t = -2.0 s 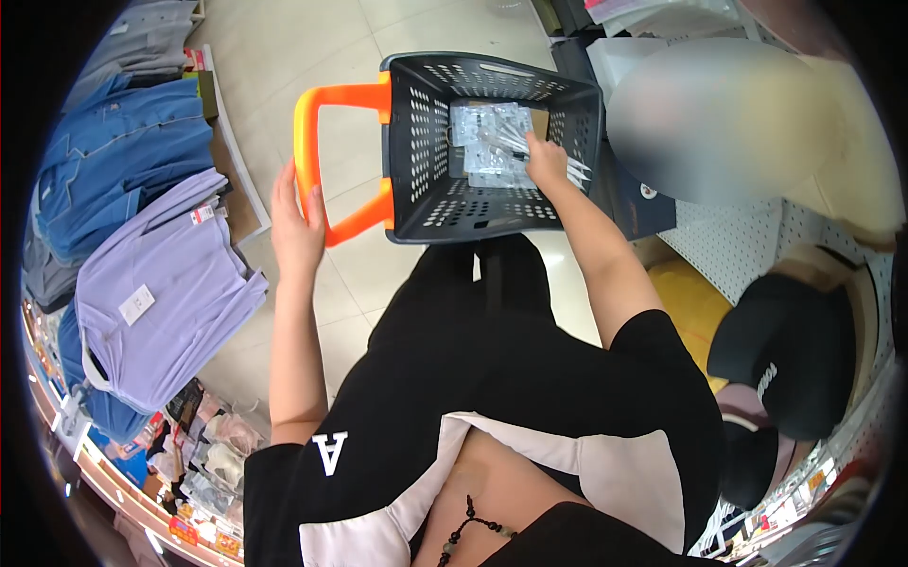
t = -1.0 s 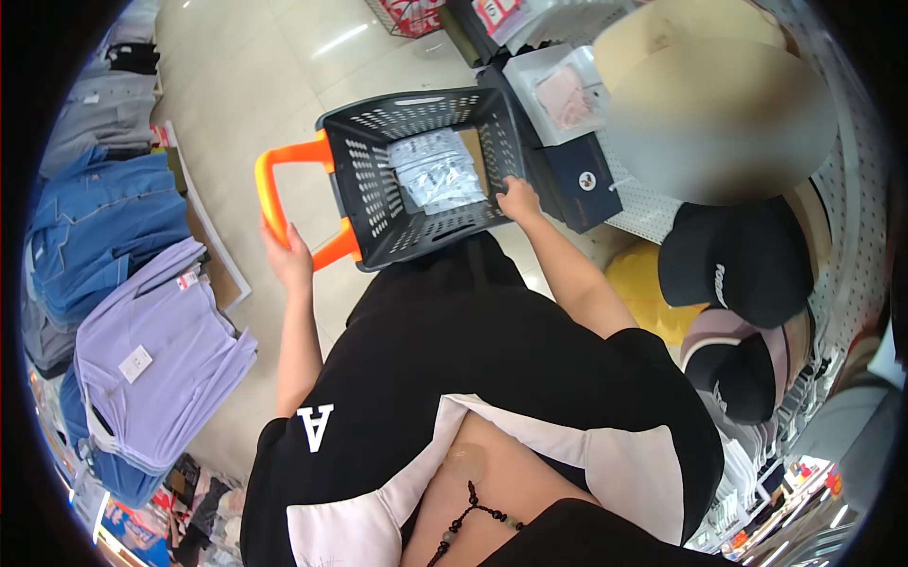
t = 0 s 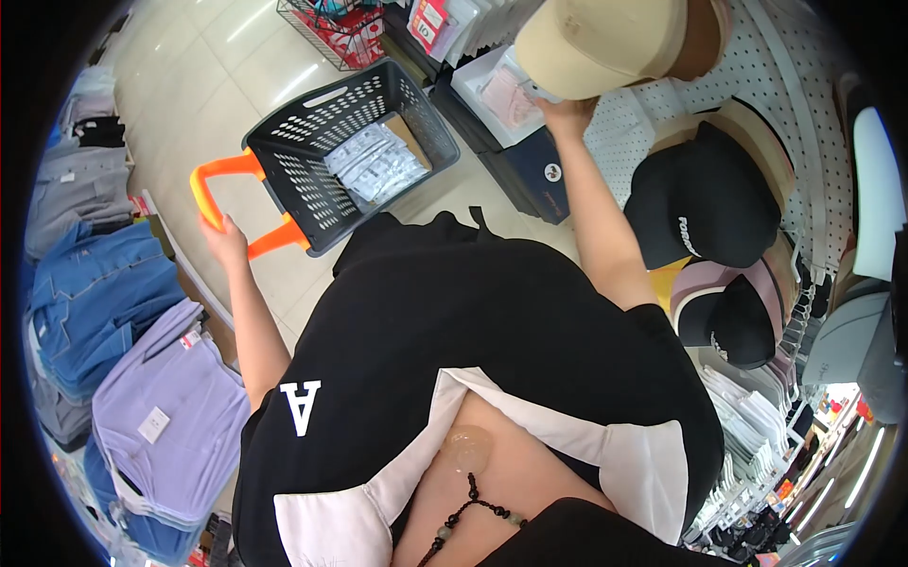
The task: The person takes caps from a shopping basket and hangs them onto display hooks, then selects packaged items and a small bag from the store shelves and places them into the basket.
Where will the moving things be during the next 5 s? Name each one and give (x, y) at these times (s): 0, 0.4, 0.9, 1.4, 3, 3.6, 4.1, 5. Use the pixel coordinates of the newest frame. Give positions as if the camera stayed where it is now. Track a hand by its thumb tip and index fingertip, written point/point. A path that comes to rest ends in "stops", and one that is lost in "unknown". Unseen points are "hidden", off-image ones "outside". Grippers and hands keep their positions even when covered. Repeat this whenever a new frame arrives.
black shopping basket with orange handle: (348, 156) (307, 134) (343, 133) (356, 134) hidden (359, 139) (356, 126) (346, 81)
white packet with pale pink item: (514, 94) (514, 87) (549, 114) (549, 121) (551, 129) (551, 128) (548, 130) (473, 129)
left hand: (225, 217)/(203, 215) (204, 198)/(184, 191) (221, 191)/(200, 183) (226, 184)/(204, 176) unknown
right hand: (536, 93)/(580, 70) (541, 97)/(559, 77) (572, 121)/(590, 110) (575, 131)/(590, 129) (568, 144)/(596, 137) (565, 146)/(584, 136) (564, 143)/(572, 150) (525, 89)/(519, 92)

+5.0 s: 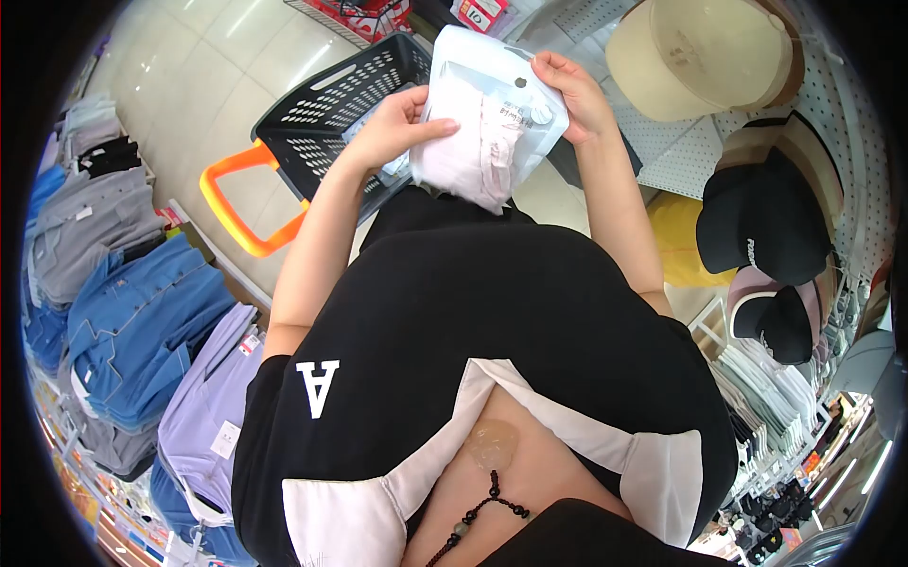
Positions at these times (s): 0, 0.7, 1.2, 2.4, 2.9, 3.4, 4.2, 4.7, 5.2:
white packet with pale pink item: (482, 120) (371, 126) (383, 114) (449, 115) (397, 114) (382, 126) (398, 124) (384, 134) (347, 137)
white packet with dusty pink item: hidden (575, 79) (572, 88) (486, 98) (447, 89) (436, 110) (471, 109) (461, 118) (407, 132)
white packet with light blue item: hidden hidden hidden hidden (575, 69) (560, 98) (483, 48) (414, 29) (402, 36)
left hand: (451, 118)/(457, 102) (337, 139)/(346, 127) (354, 127)/(360, 114) (416, 126)/(424, 114) (367, 107)/(373, 94) (351, 117)/(366, 108) (358, 101)/(376, 91) (346, 118)/(361, 106) (317, 129)/(331, 114)
right hand: (536, 63)/(529, 67) (615, 98)/(632, 91) (597, 101)/(609, 91) (533, 75)/(532, 82) (617, 82)/(633, 70) (564, 101)/(568, 102) (525, 39)/(505, 29) (552, 78)/(549, 88) (618, 78)/(632, 64)

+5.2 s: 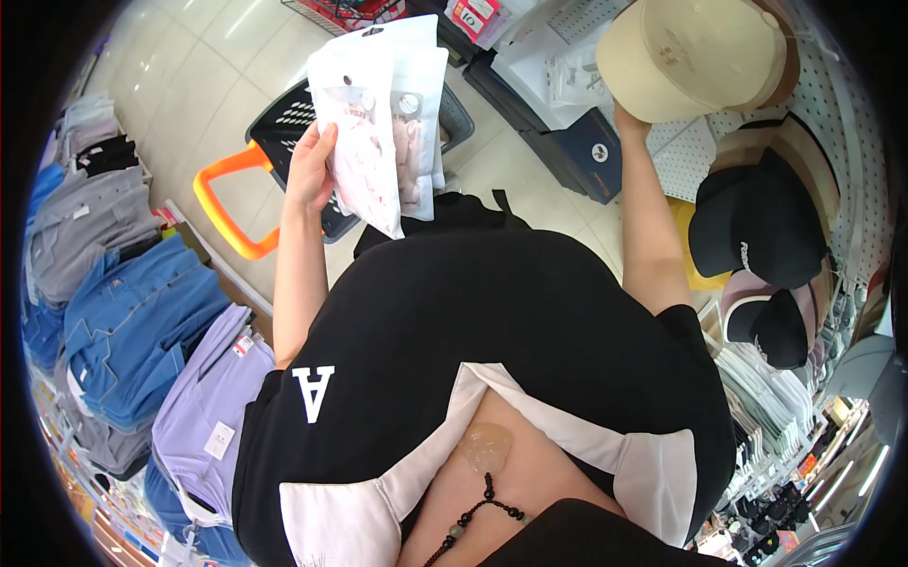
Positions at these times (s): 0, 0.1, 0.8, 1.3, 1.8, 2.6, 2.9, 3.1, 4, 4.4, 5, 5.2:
white packet with pale pink item: (357, 136) (361, 137) (385, 137) (401, 144) (353, 138) (355, 141) (392, 143) (412, 141) (386, 99) (416, 114) (396, 123) (403, 121)
white packet with dusty pink item: (414, 135) (420, 135) (448, 139) (479, 147) (418, 133) (432, 118) (475, 147) (497, 145) (447, 104) (487, 91) (458, 112) (465, 109)
white packet with light blue item: (414, 43) (415, 40) (425, 39) (447, 90) (390, 44) (399, 51) (459, 74) hidden hidden hidden hidden hidden
white packet with grey item: (577, 75) (575, 77) (515, 65) (483, 75) (418, 34) (418, 42) hidden hidden hidden hidden hidden hidden
white packet with patterned pink item: hidden hidden hidden (575, 68) (578, 71) (560, 109) (511, 51) (484, 50) hidden hidden hidden hidden
left hand: (330, 126)/(343, 113) (335, 128)/(342, 111) (357, 112)/(377, 97) (366, 118)/(377, 99) (323, 116)/(334, 104) (325, 120)/(334, 108) (359, 116)/(372, 97) (376, 107)/(388, 90) (356, 81)/(375, 78) (366, 100)/(383, 91) (348, 112)/(387, 99) (358, 110)/(380, 94)
right hand: (614, 89)/(628, 75) (604, 87)/(614, 78) (565, 55)/(558, 56) (498, 50)/(483, 53) (607, 90)/(614, 85) (574, 104)/(576, 109) (565, 65)/(553, 63) (539, 47)/(524, 46) (473, 57)/(472, 29) (468, 82)/(464, 67) (462, 99)/(448, 89) (457, 93)/(451, 88)

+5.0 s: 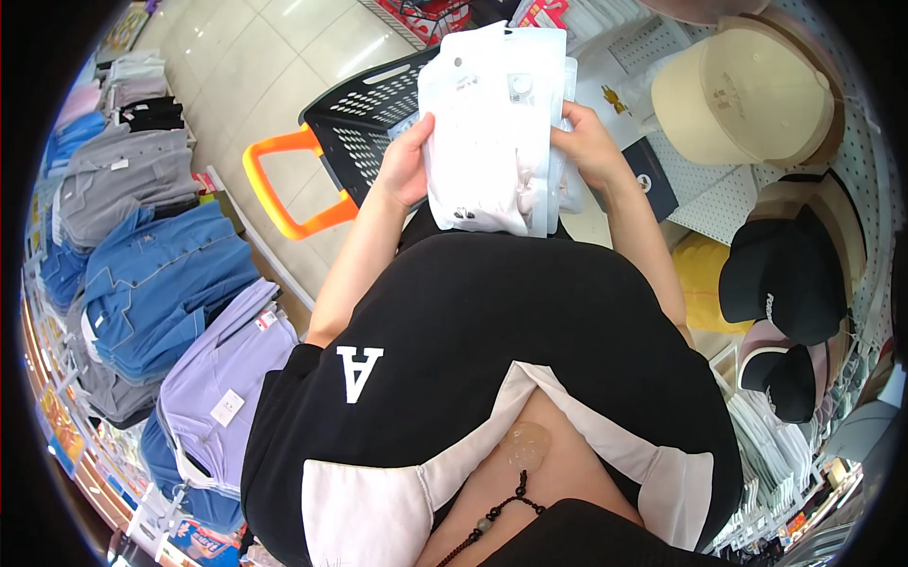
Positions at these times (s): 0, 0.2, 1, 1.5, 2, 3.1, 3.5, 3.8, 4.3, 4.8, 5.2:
white packet with pale pink item: (472, 135) (479, 133) (349, 131) (458, 118) (450, 119) (462, 125) (418, 135) (453, 133) (477, 132) (492, 146) (454, 139)
white packet with dusty pink item: (532, 135) (539, 133) (391, 122) (515, 110) (499, 133) (520, 128) (456, 143) (493, 128) hidden hidden hidden
white packet with light blue item: hidden hidden (539, 102) (554, 123) (536, 139) (554, 149) (492, 114) (529, 128) hidden hidden hidden
white packet with patterned pink item: hidden hidden hidden hidden (552, 96) (567, 115) (556, 112) (558, 107) hidden hidden hidden
left hand: (427, 115)/(464, 109) (438, 115)/(459, 103) (337, 109)/(365, 80) (434, 111)/(450, 95) (402, 120)/(432, 104) (438, 112)/(459, 102) (390, 127)/(418, 109) (410, 123)/(441, 112) (457, 124)/(462, 112) (473, 137)/(466, 135) (446, 149)/(451, 144)
right hand: (538, 123)/(525, 111) (535, 117)/(528, 110) (577, 99)/(566, 87) (533, 111)/(525, 101) (544, 105)/(536, 105) (541, 114)/(536, 83) (580, 106)/(596, 61) (560, 103)/(566, 70) (529, 98)/(512, 92) (507, 135)/(502, 125) (470, 127)/(472, 126)

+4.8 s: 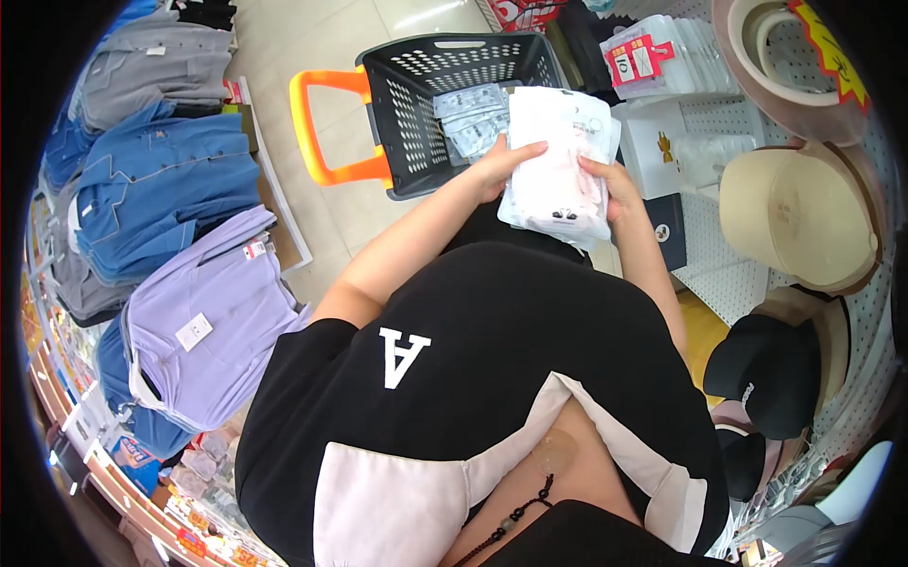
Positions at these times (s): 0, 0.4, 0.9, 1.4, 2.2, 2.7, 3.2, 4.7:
white packet with pale pink item: (558, 163) (527, 150) (473, 110) (480, 97) (486, 103) stops
left hand: (545, 149)/(534, 142) (512, 148)/(514, 144) (460, 114)/(452, 88) (483, 123)/(487, 88) (501, 164)/(498, 150) (533, 180)/(535, 163) (532, 169)/(532, 150) (528, 174)/(529, 155)
right hand: (578, 160)/(572, 146) (543, 136)/(540, 134) (565, 170)/(560, 175) (571, 185)/(566, 189) (685, 192)/(686, 192) unknown

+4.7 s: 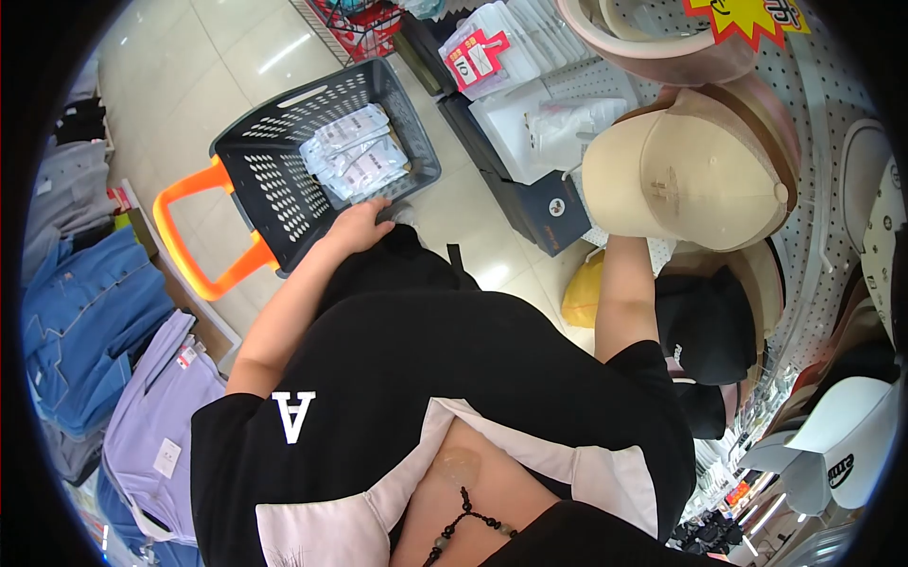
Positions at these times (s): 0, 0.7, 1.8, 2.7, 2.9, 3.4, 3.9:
stack of white pastel packets: hidden hidden (551, 156) (436, 236) (390, 231) (348, 218) (424, 193)
white packet with pale pink item and swan logo: hidden hidden hidden hidden hidden (284, 215) (203, 216)
white packet with blue item and swan logo: hidden hidden hidden hidden hidden (326, 205) (368, 189)
left hand: (390, 225)/(387, 202) (378, 242)/(377, 220) (535, 160)/(561, 132) (445, 184)/(440, 188) (335, 202)/(361, 198) (294, 244)/(302, 205) (182, 240)/(144, 174)

